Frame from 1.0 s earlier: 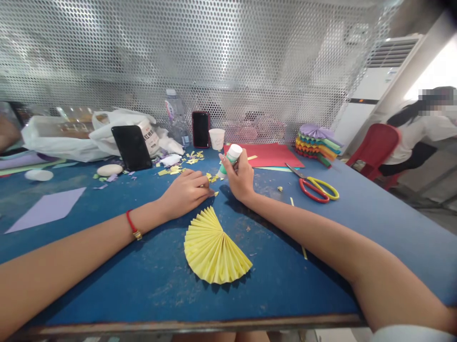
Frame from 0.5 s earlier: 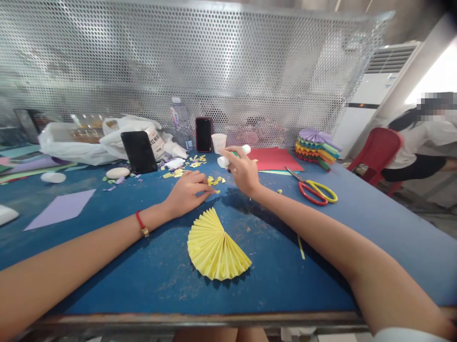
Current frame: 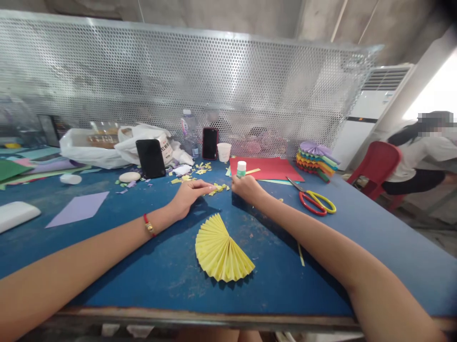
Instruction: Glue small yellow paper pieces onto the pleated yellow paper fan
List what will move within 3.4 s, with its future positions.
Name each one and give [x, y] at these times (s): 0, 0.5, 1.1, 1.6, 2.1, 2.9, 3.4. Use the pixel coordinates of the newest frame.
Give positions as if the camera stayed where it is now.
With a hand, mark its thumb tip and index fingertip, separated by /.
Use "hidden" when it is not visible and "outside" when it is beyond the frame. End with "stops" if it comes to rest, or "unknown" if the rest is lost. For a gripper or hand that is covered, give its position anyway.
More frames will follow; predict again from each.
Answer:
small yellow paper piece: [213, 193] [220, 192] [222, 200] [218, 202] [204, 246] [203, 253] [202, 250]
left hand: [219, 187]/[214, 189] [218, 195]/[215, 195] [220, 202]/[219, 201] [218, 204]/[221, 200] [196, 262]/[224, 215] [197, 266]/[223, 219] [202, 255]/[221, 220]
right hand: [238, 184]/[235, 188] [224, 192]/[226, 192] [222, 203]/[227, 202] [215, 203]/[223, 201] [208, 243]/[206, 244] [210, 245]/[209, 255] [205, 242]/[219, 259]

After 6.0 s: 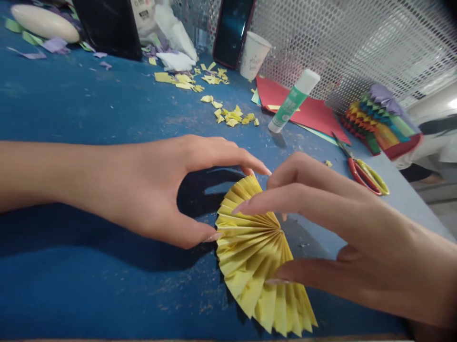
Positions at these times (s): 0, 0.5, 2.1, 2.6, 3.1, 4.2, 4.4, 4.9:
pleated yellow paper fan: [257, 255] [252, 259] [220, 239] [225, 240] [229, 236] stops
left hand: [219, 224]/[269, 168] [227, 221]/[262, 184] unknown
right hand: [281, 256]/[245, 218] [262, 299]/[227, 237] [247, 282]/[242, 267] [252, 327]/[263, 282] [269, 271]/[272, 278] [262, 309]/[260, 275] unknown

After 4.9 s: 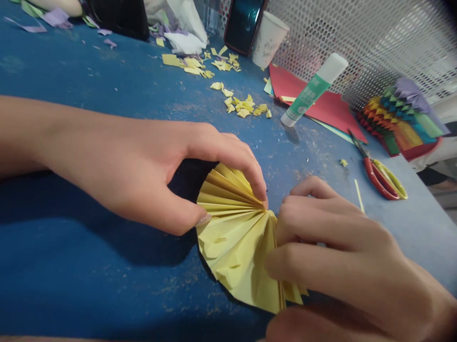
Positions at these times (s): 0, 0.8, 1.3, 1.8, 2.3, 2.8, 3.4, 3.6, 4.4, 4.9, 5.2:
pleated yellow paper fan: [241, 237] [239, 233] [238, 241] [254, 245] [252, 268] [269, 211] [241, 65] [246, 90] [256, 137] hidden hidden
green and white glue stick: [313, 90] [313, 90] [313, 90] [313, 90] [313, 90] [386, 3] hidden hidden hidden hidden hidden
right hand: [262, 334]/[280, 286] [251, 324]/[263, 277] unknown

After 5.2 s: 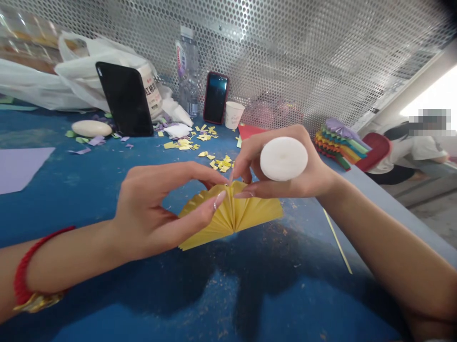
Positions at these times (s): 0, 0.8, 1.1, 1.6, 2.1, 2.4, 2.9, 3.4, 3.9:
pleated yellow paper fan: [230, 211] [226, 211] [221, 210] [207, 189] [200, 184] [208, 177] [219, 168] [224, 168] [223, 169]
green and white glue stick: [281, 161] [275, 158] [269, 151] [279, 162] [246, 198] [251, 193] [260, 199] [263, 203] [263, 204]
left hand: [222, 196]/[223, 188] [223, 196]/[218, 189] [223, 187]/[211, 180] [205, 160]/[195, 157] [201, 152]/[196, 153] [201, 165]/[188, 128] [221, 194]/[216, 190] [221, 196]/[218, 202] [220, 197]/[217, 205]
right hand: [238, 196]/[237, 179] [239, 193]/[242, 172] [235, 182]/[236, 163] [231, 191]/[249, 164] [234, 174]/[236, 177] [237, 169]/[242, 170] [247, 169]/[246, 171] [246, 176]/[244, 175] [247, 175]/[244, 176]

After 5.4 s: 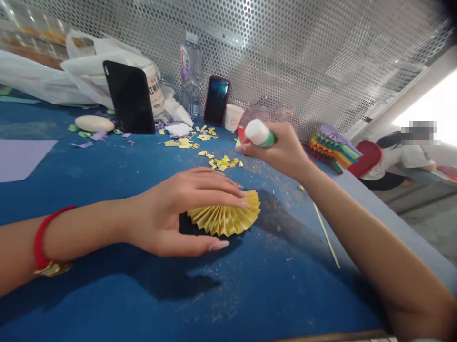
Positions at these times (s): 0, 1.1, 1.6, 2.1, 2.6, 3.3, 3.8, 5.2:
pleated yellow paper fan: [225, 213] [225, 255] stops
green and white glue stick: [261, 136] [255, 174] [255, 154] [260, 163] [268, 163] [284, 160] [258, 170] [241, 168]
left hand: [218, 239]/[258, 211] [224, 188]/[226, 182] [227, 190]/[236, 188] [230, 181]/[231, 163] [242, 195]/[236, 158] [242, 177]/[239, 147] [235, 188]/[238, 152] [234, 179]/[237, 166]
right hand: [239, 148]/[249, 149] [241, 183]/[236, 180] [249, 161]/[246, 153] [255, 155]/[258, 150] [262, 158]/[265, 154] [280, 153]/[281, 153] [254, 156]/[256, 162] [227, 175]/[233, 165]

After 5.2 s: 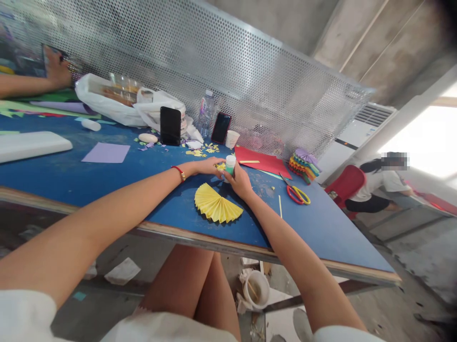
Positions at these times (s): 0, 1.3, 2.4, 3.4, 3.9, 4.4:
green and white glue stick: [230, 168] [245, 164] [246, 163] [253, 161] [237, 162] [232, 165]
left hand: [226, 175]/[228, 168] [236, 168]/[233, 170] [236, 167]/[235, 167] [220, 177]/[224, 179] [220, 175]/[221, 178] [220, 175]/[220, 178]
right hand: [221, 171]/[226, 166] [237, 162]/[243, 165] [236, 162]/[243, 164] [246, 158]/[249, 163] [229, 162]/[233, 161] [224, 167]/[228, 161]

